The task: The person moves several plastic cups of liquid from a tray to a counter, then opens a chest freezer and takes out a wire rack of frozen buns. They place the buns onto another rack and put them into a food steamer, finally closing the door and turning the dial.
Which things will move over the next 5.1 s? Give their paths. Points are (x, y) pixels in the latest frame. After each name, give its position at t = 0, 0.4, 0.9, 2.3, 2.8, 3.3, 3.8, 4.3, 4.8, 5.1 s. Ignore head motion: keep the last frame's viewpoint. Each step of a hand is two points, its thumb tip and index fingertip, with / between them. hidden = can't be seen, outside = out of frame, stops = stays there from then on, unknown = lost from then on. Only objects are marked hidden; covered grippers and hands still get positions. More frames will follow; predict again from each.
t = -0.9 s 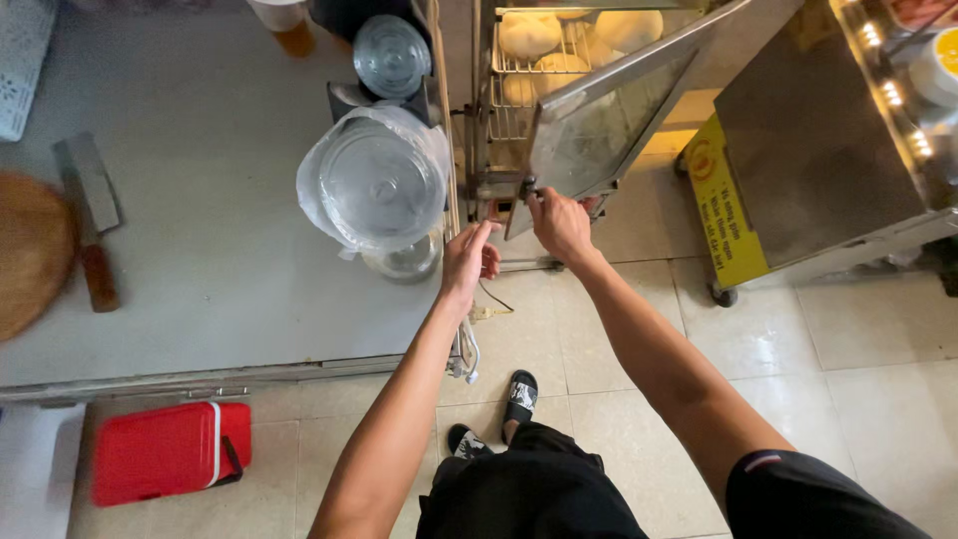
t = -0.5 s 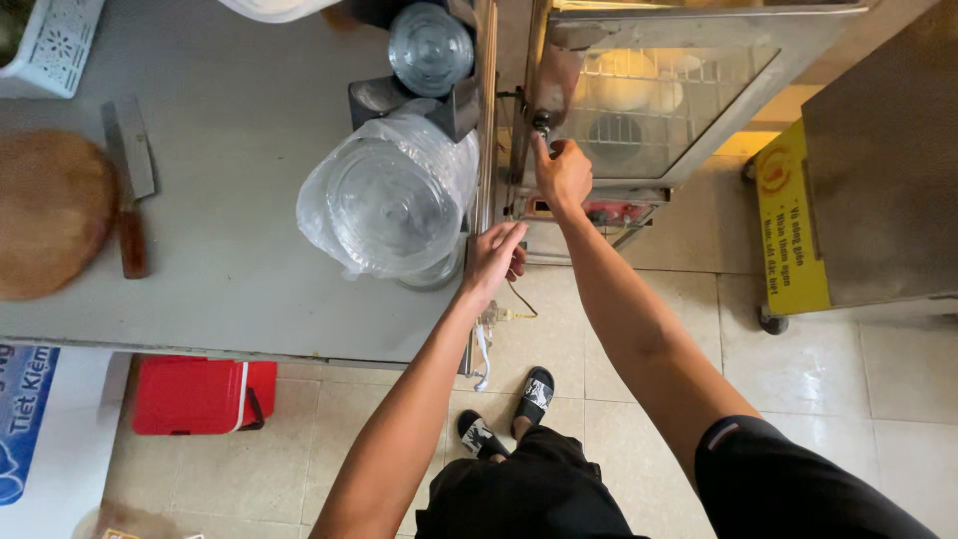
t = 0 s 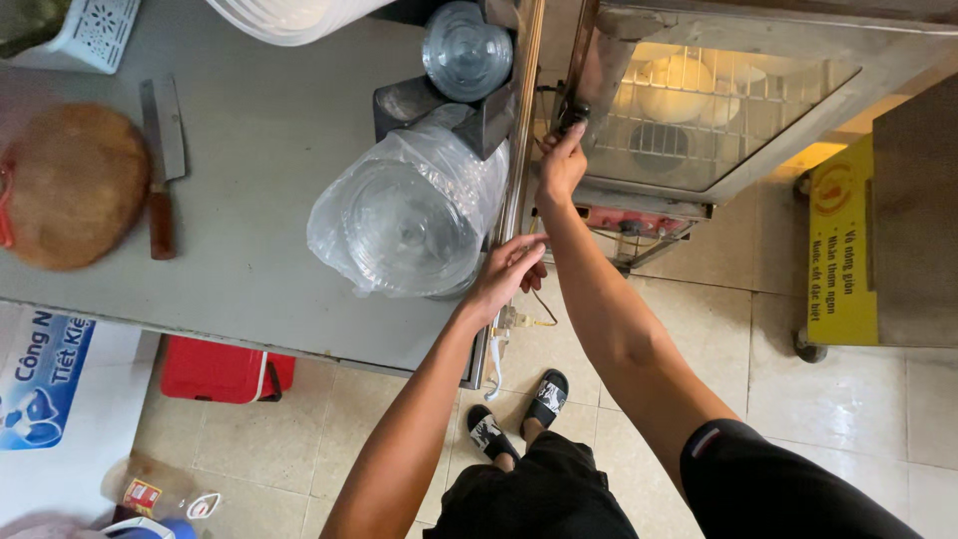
metal-framed glass steamer door: (708, 108) (710, 112) (689, 125) (692, 108) (683, 143) stops
black steamer dial knob: (630, 228) (630, 228) (630, 228) (630, 228) (630, 228) (630, 228) (643, 201) stops
left hand: (539, 250)/(551, 242) (526, 253)/(539, 242) (547, 253)/(556, 244) (549, 252)/(545, 235) (590, 238)/(586, 244) (625, 268)/(633, 273) (602, 267)/(611, 273) (603, 272)/(610, 278) (594, 271)/(605, 279) (590, 275)/(603, 284)
right hand: (580, 122)/(548, 142) (579, 132)/(546, 144) (620, 237)/(601, 235) (590, 120)/(555, 123) (644, 264)/(635, 267) (634, 224)/(650, 228) (649, 203)/(630, 213) (656, 202)/(628, 208) (654, 203)/(625, 207) (652, 215)/(621, 215)

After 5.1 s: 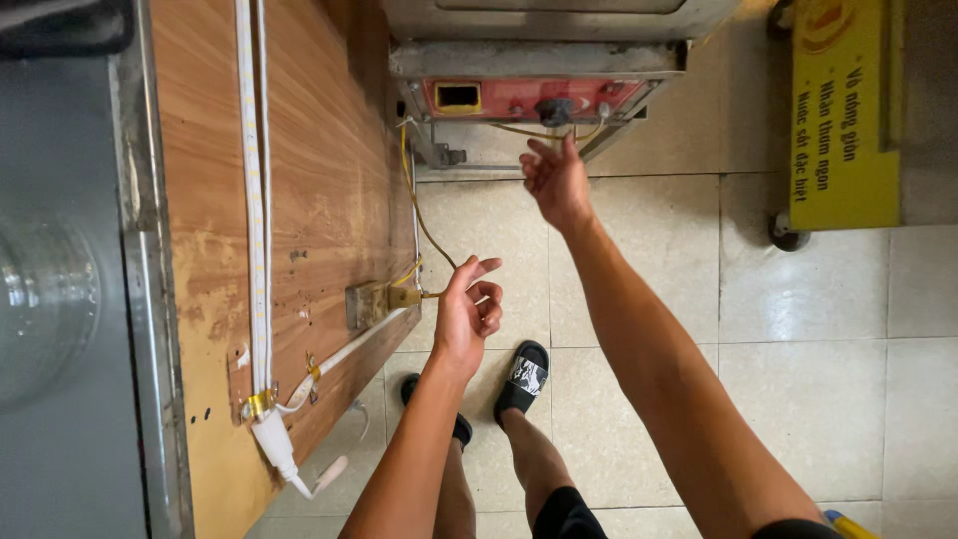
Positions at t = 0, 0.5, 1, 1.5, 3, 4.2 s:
left hand: (473, 261)/(498, 266) (709, 433)/(702, 384) outside outside outside outside
right hand: (569, 138)/(528, 144) (677, 360)/(649, 344) outside outside outside outside

